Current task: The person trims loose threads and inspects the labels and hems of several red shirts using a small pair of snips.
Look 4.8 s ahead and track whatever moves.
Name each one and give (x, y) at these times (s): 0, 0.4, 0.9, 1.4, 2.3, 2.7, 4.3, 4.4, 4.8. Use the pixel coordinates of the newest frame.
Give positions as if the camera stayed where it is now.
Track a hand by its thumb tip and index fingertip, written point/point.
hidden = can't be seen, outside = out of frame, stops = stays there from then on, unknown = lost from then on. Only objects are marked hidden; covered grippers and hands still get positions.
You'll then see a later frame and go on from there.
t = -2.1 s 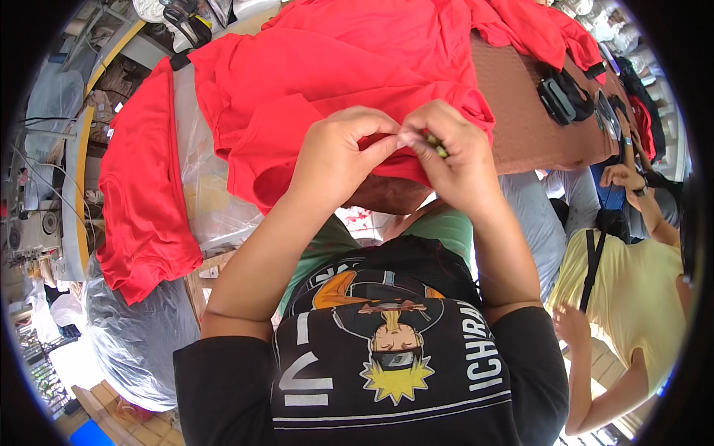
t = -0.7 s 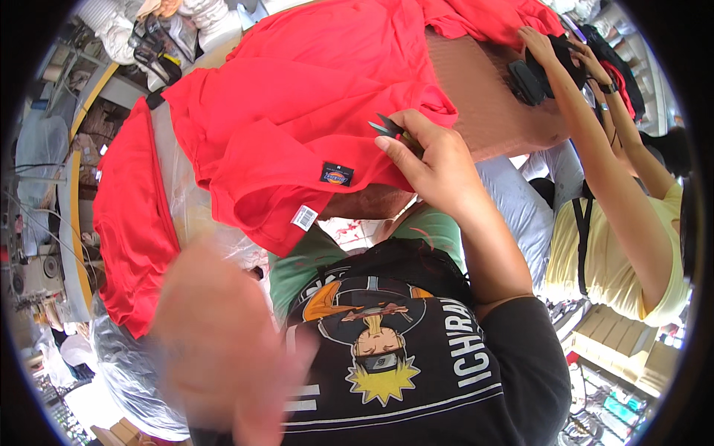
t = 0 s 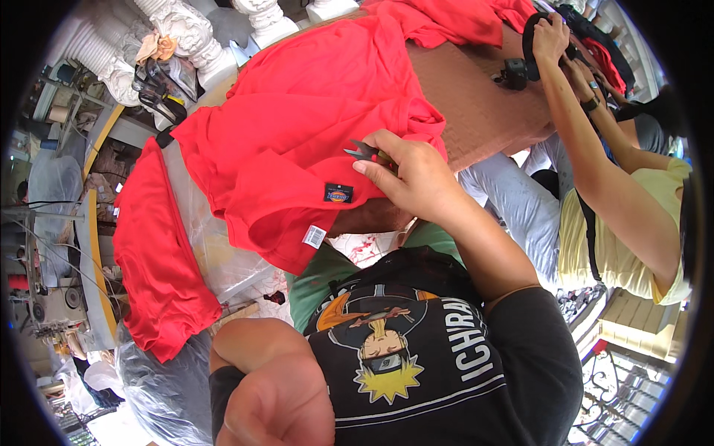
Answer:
small thread snips with white strap: (373, 155) (405, 121) (415, 107) (399, 165) (442, 94) (423, 115) hidden hidden (624, 196)
red shirt with dark label: (307, 162) (307, 162) (307, 162) (310, 168) (317, 166) (315, 166) (344, 156) (355, 171) (286, 300)
left hand: outside (475, 406)/(524, 365) (534, 432)/(550, 419) (270, 226)/(266, 203) (560, 441)/(586, 427) (530, 421)/(544, 414) (279, 169)/(259, 140) (251, 198)/(243, 170) (163, 361)/(168, 330)
right hand: (361, 168)/(371, 152) (389, 135)/(395, 113) (409, 115)/(408, 95) (394, 176)/(386, 157) (434, 96)/(431, 87) (420, 117)/(418, 113) (554, 119)/(552, 115) (637, 171)/(643, 175) (620, 159)/(613, 132)

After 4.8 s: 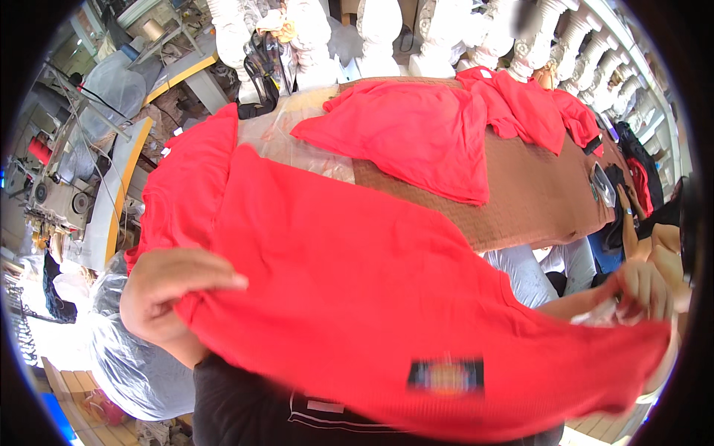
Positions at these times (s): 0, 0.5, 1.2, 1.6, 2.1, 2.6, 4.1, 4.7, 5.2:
small thread snips with white strap: (620, 297) (550, 46) (461, 164) (376, 96) (240, 30) (382, 206) (472, 331) (515, 270) (552, 193)
red shirt with dark label: (374, 295) (339, 140) (326, 188) (258, 154) (139, 164) (191, 209) stops
left hand: (197, 309)/(224, 282) (167, 29)/(204, 30) (194, 198)/(197, 193) (77, 208)/(73, 187) (66, 299)/(60, 288) (274, 226)/(276, 198) (347, 312)/(359, 303) (338, 314)/(352, 306) (197, 235)/(259, 71)
right hand: (626, 268)/(625, 246) (536, 45)/(533, 37) (445, 161)/(456, 175) (562, 42)/(551, 42) (228, 56)/(226, 49) (381, 215)/(381, 202) (457, 343)/(461, 327) (385, 314)/(381, 310) (529, 177)/(530, 159)

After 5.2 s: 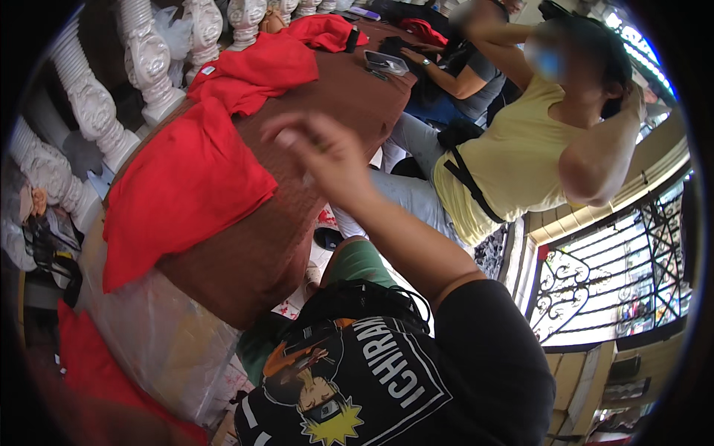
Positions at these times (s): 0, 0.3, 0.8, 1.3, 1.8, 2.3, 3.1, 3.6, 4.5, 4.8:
small thread snips with white strap: (316, 138) (414, 144) (296, 214) (312, 209) (304, 150) (268, 148) (235, 99) outside (316, 138) (289, 162)
red shirt: (184, 187) (184, 187) (184, 187) (184, 187) (184, 187) (184, 187) (163, 191) (133, 144) (188, 223) (196, 219)
right hand: (280, 148)/(270, 130) (323, 171)/(296, 114) (308, 220)/(287, 202) (316, 214)/(299, 195) (296, 164)/(299, 161) (255, 163)/(267, 162) (210, 120)/(218, 119) unknown

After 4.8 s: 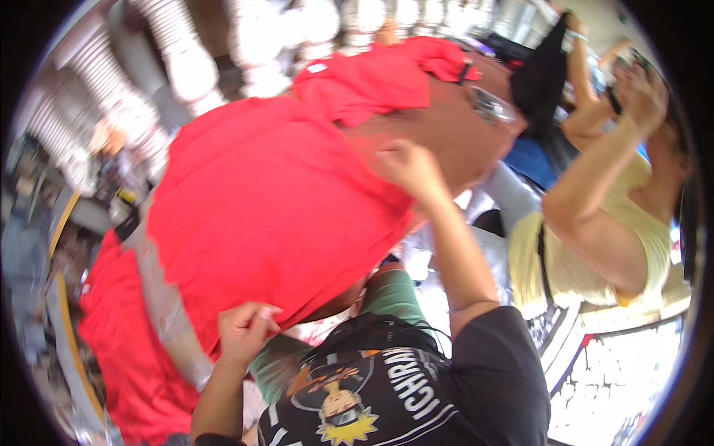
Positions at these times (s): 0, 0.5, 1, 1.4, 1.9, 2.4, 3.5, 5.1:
small thread snips with white strap: (381, 184) (335, 206) (335, 206) (334, 204) (335, 203) (351, 194) (357, 210) (342, 258)
red shirt: (273, 212) (266, 208) (266, 208) (266, 208) (266, 208) (268, 212) (266, 219) (271, 238)
left hand: (266, 309)/(275, 313) (293, 241)/(283, 218) (334, 311)/(334, 273) (324, 295)/(323, 278) (319, 287)/(320, 282) (235, 268)/(235, 267) (346, 261)/(349, 243) (324, 282)/(316, 268)
right hand: (382, 155)/(388, 151) (335, 213)/(335, 198) (335, 213)/(334, 199) (334, 212)/(334, 197) (337, 209)/(337, 197) (338, 193)/(338, 185) (345, 217)/(346, 212) (337, 266)/(334, 257)

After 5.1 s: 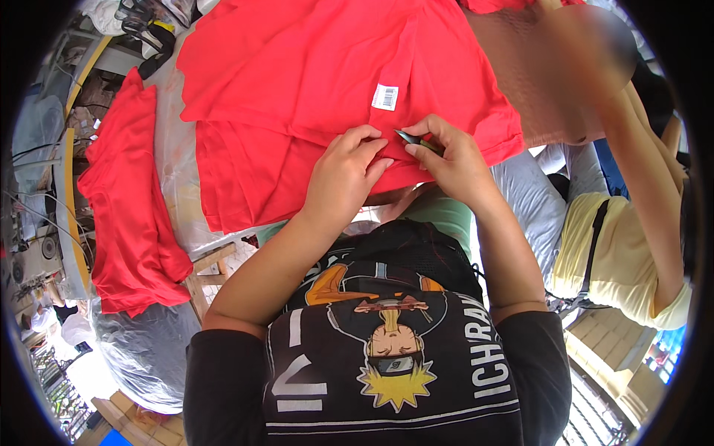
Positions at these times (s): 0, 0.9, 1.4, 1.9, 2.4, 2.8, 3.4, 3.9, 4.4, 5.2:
small thread snips with white strap: (419, 142) (415, 148) (439, 113) (520, 98) (440, 117) (407, 137) (402, 147) (401, 133) (428, 152) (456, 100)
left hand: (387, 162)/(383, 142) (379, 135)/(377, 134) (313, 172)/(310, 157) (313, 112)/(306, 104) (345, 183)/(342, 171) (377, 154)/(368, 144) (366, 156)/(361, 152) (355, 185)/(349, 180) (320, 161)/(326, 146) (325, 102)/(321, 86)
right hand: (410, 149)/(410, 137) (407, 156)/(404, 139) (436, 126)/(432, 105) (509, 105)/(501, 85) (437, 129)/(430, 109) (400, 146)/(396, 132) (401, 157)/(394, 140) (402, 141)/(400, 126) (433, 157)/(423, 140) (431, 105)/(445, 91)

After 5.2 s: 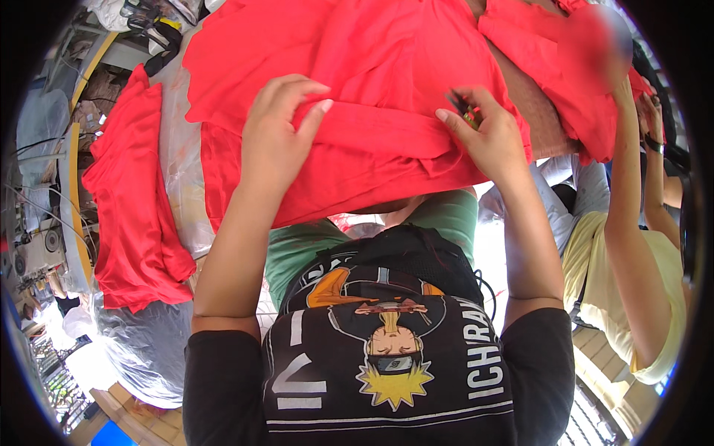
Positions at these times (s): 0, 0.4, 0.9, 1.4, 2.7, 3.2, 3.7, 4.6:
small thread snips with white strap: (465, 109) (432, 120) (431, 121) (409, 118) (388, 112) (417, 111) (407, 133) (402, 133)
red shirt: (346, 95) (345, 95) (348, 94) (361, 67) (342, 64) (332, 92) (334, 92) (331, 99)
left hand: (331, 108)/(327, 92) (400, 137)/(404, 125) (378, 164)/(379, 160) (380, 116)/(364, 103) (363, 100)/(362, 97) (385, 116)/(381, 109) (379, 107)/(379, 104) (377, 105)/(379, 100)
right hand: (440, 114)/(455, 99) (425, 126)/(425, 109) (421, 126)/(421, 110) (407, 126)/(408, 108) (371, 114)/(378, 107) (392, 108)/(398, 104) (399, 136)/(400, 124) (399, 137)/(399, 127)

